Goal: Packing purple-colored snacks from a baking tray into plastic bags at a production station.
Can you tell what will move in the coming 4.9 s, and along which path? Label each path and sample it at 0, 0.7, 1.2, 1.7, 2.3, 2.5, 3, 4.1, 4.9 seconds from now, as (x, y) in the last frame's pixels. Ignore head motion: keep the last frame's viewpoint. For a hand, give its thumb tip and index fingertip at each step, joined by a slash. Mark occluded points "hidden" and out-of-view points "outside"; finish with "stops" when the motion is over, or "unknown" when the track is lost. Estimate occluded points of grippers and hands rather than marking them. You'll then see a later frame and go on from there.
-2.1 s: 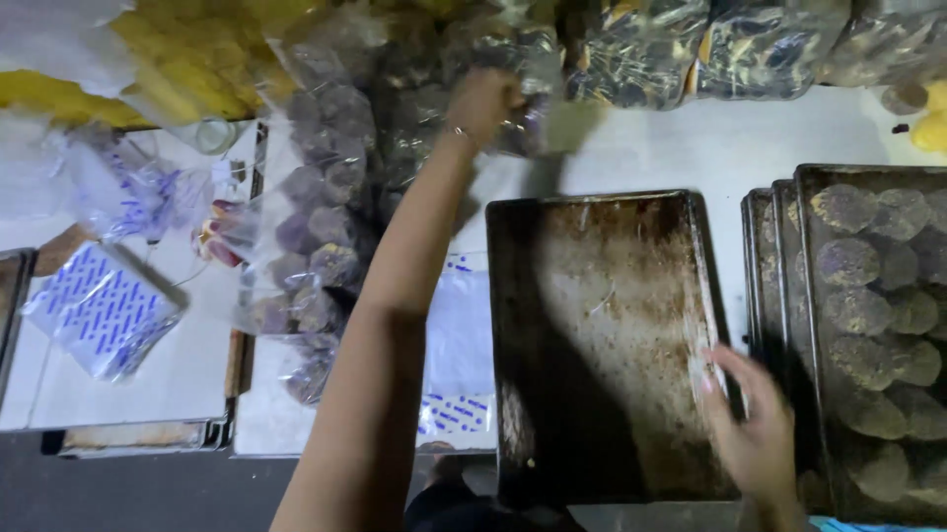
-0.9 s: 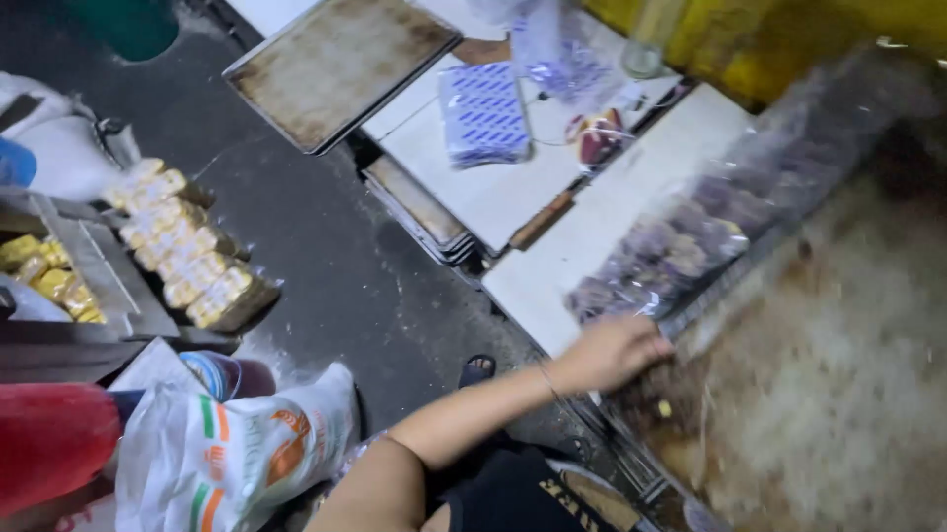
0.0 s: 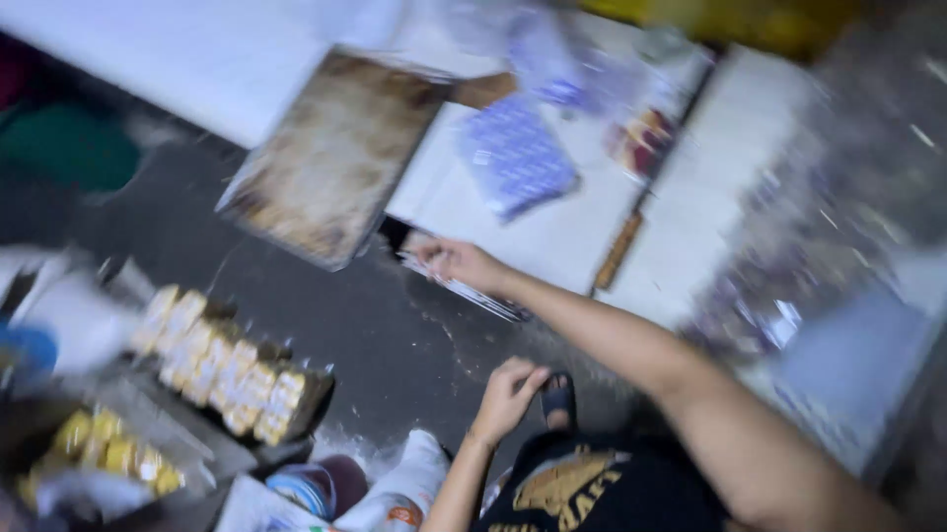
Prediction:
clear plastic snack bag: hidden (875, 362) outside outside outside outside outside outside outside
left hand: (552, 371)/(549, 381) (832, 419)/(837, 415) outside outside (789, 476)/(810, 495) (805, 484)/(828, 505) outside (803, 520)/outside (873, 528)/(899, 529)
right hand: (437, 264)/(428, 243) (866, 453)/(895, 430) outside outside outside/(935, 516) outside outside outside outside

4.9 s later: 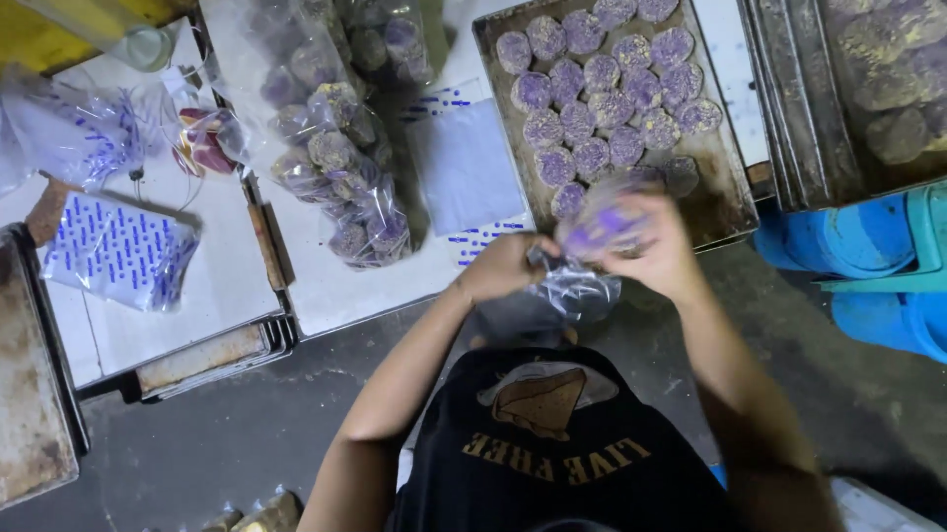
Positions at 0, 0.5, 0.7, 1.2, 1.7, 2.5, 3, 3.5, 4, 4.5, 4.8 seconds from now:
clear plastic snack bag: (574, 287) (571, 269) (565, 270) (627, 256) (607, 257) (565, 244) (502, 81) outside stops
clear plastic snack bag: hidden hidden hidden hidden hidden hidden hidden (460, 167) (579, 294) (573, 321) (571, 334)
stack of round purple snacks: (604, 229) (572, 259) (584, 262) (625, 274) (612, 270) (529, 148) (485, 84) outside hidden hidden hidden
stack of round purple snacks: hidden hidden hidden hidden hidden hidden hidden hidden (662, 213) (704, 190) (709, 190)
left hand: (540, 269)/(557, 253) (555, 273)/(566, 235) (577, 278)/(581, 228) (612, 298)/(618, 239) (594, 282)/(600, 225) (587, 259)/(583, 210) (472, 233)/(454, 218) (466, 276)/(466, 273) (530, 283)/(518, 296) (544, 318)/(545, 311) (537, 326)/(542, 318)
right hand: (587, 255)/(605, 201) (596, 280)/(566, 261) (586, 268)/(567, 269) (661, 197)/(633, 194) (671, 196)/(634, 191) (590, 253)/(583, 249) (502, 26)/(489, 47) (453, 70)/(427, 49) (622, 286)/(619, 285) (681, 203)/(704, 188) (626, 244)/(626, 218)

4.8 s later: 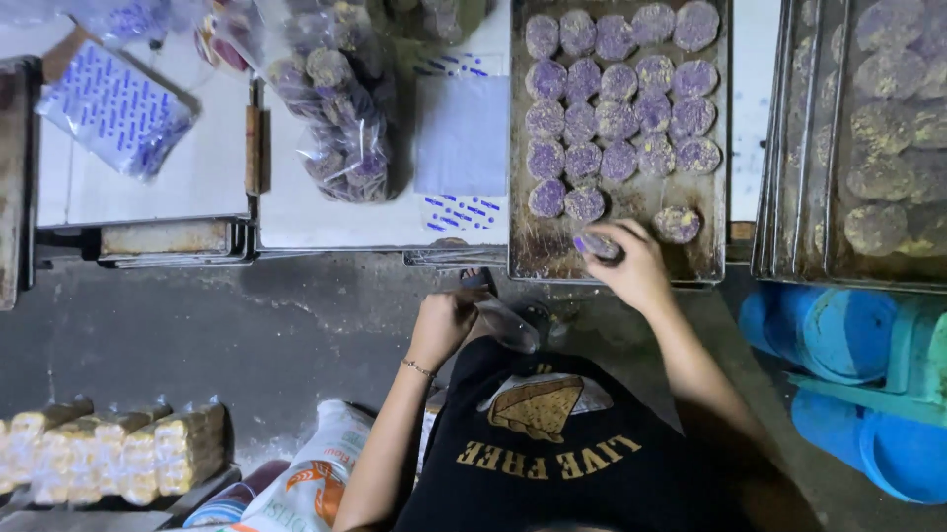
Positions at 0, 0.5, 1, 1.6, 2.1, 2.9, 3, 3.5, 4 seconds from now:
clear plastic snack bag: (505, 322) (517, 303) (565, 293) (547, 251) (551, 256) (522, 170) (508, 144) outside hidden
clear plastic snack bag: hidden hidden hidden hidden hidden hidden hidden (469, 147) (487, 192)
stack of round purple snacks: (676, 223) (676, 223) (680, 214) (614, 233) (546, 253) (521, 170) (507, 146) hidden hidden
left hand: (474, 303)/(483, 298) (490, 291)/(506, 284) (532, 274)/(551, 254) (590, 274)/(598, 235) (532, 257)/(558, 213) (501, 152)/(521, 150) (481, 130)/(497, 115) (472, 205)/(480, 194) (475, 160)/(486, 156)
right hand: (585, 253)/(591, 227) (551, 206)/(560, 185) (658, 231)/(697, 194) (534, 280)/(521, 244) (523, 159)/(525, 114) (539, 193)/(541, 157) (525, 150)/(535, 133) outside (501, 180)/(496, 160)

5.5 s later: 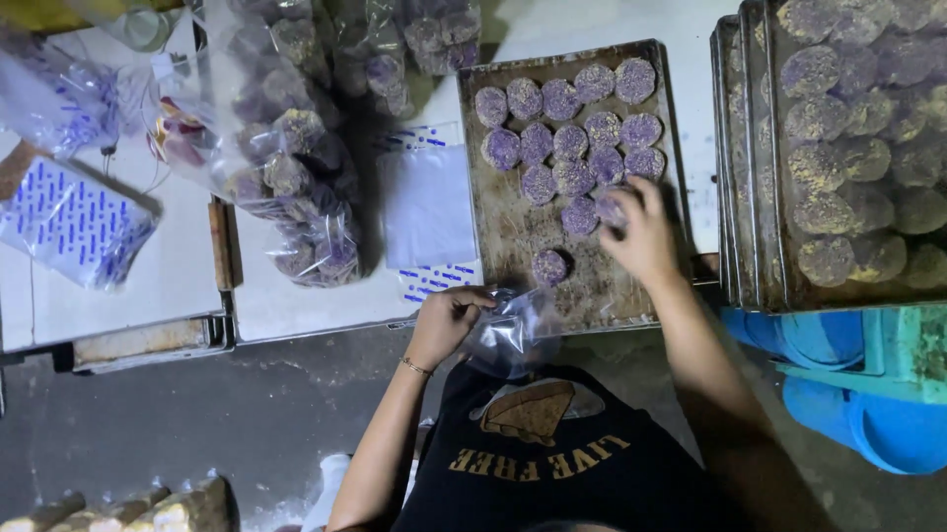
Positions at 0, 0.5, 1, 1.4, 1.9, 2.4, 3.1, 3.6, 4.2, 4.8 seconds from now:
clear plastic snack bag: (511, 328) (506, 332) (531, 358) (532, 325) (534, 281) (535, 271) (485, 189) outside hidden hidden
clear plastic snack bag: hidden hidden hidden hidden hidden hidden hidden (388, 197) (501, 297) (495, 324)
stack of round purple snacks: (611, 210) (640, 207) (582, 237) (536, 289) (526, 285) (523, 277) (478, 194) hidden hidden hidden
left hand: (473, 308)/(498, 305) (466, 312)/(492, 309) (507, 335)/(525, 325) (536, 303)/(537, 272) (510, 300)/(523, 251) (505, 281)/(521, 233) (431, 263)/(399, 217) (386, 279)/(391, 274) (451, 244)/(449, 269) (454, 323)/(466, 301)
right hand: (607, 221)/(616, 192) (638, 229)/(623, 210) (570, 256)/(583, 222) (556, 305)/(526, 287) (559, 194)/(528, 176) (579, 158)/(606, 108) (474, 159)/(459, 163) outside (516, 228)/(538, 250) (515, 250)/(521, 221)

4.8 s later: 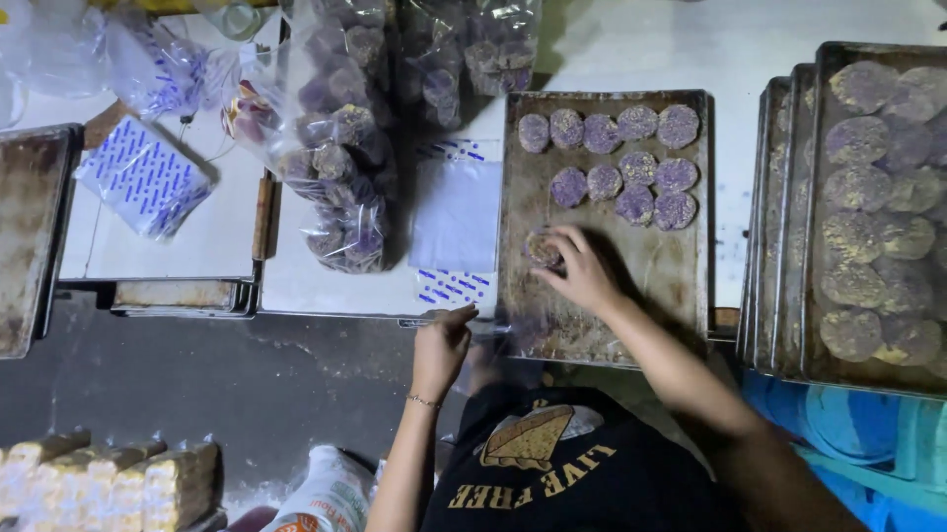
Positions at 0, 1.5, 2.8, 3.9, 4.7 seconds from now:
clear plastic snack bag: (500, 340) (518, 317) (571, 262) (470, 106) hidden
clear plastic snack bag: hidden hidden hidden (441, 211) (492, 259)
stack of round purple snacks: (568, 186) (579, 202) (559, 262) (481, 116) hidden
left hand: (461, 333)/(476, 313) (490, 309)/(508, 299) (543, 281)/(562, 231) (460, 213)/(469, 203) (476, 223)/(492, 217)
right hand: (533, 272)/(542, 245) (566, 216)/(587, 181) (667, 193)/(678, 158) (483, 81)/(495, 88) (501, 252)/(504, 224)

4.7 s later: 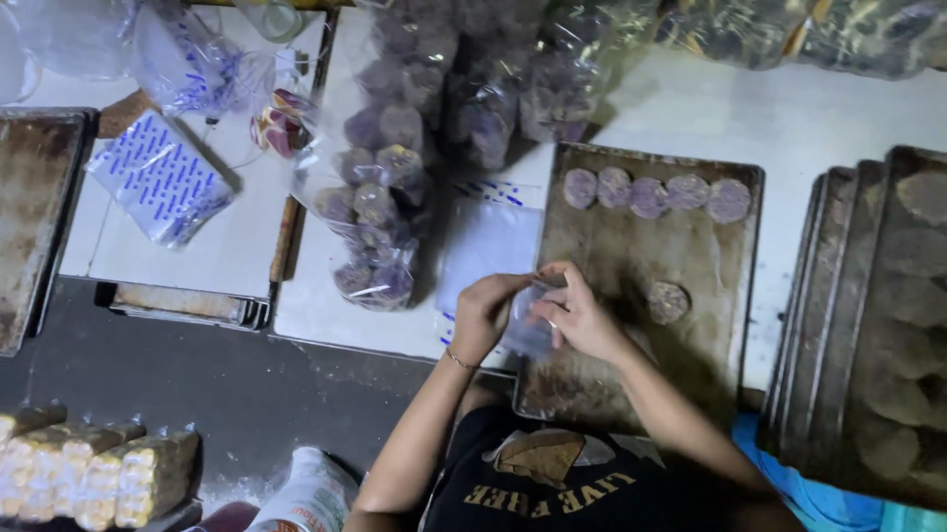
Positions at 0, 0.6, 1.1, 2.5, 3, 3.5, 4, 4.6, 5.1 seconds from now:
clear plastic snack bag: (530, 318) (522, 384) (509, 383) (527, 393) (563, 310) (596, 314) (585, 303) (503, 53) (513, 41)
stack of round purple snacks: (580, 188) (580, 188) (587, 273) (592, 267) (585, 287) (576, 312) hidden hidden hidden
pair of round purple snacks: hidden hidden (641, 246) (641, 246) (641, 246) (625, 229) hidden hidden hidden
left hand: (519, 281)/(538, 279) (485, 324)/(487, 343) (492, 344)/(511, 344) (549, 344)/(562, 327) (606, 369)/(630, 320) (576, 330)/(600, 279) (599, 331)/(610, 275) (495, 339)/(491, 348) (518, 381)/(517, 383)
right hand: (536, 305)/(541, 276) (566, 332)/(551, 331) (572, 292)/(581, 271) (575, 284)/(594, 249) (577, 331)/(562, 316) (624, 263)/(613, 208) (594, 331)/(585, 310) (512, 17)/(502, 15) (708, 278)/(755, 272)

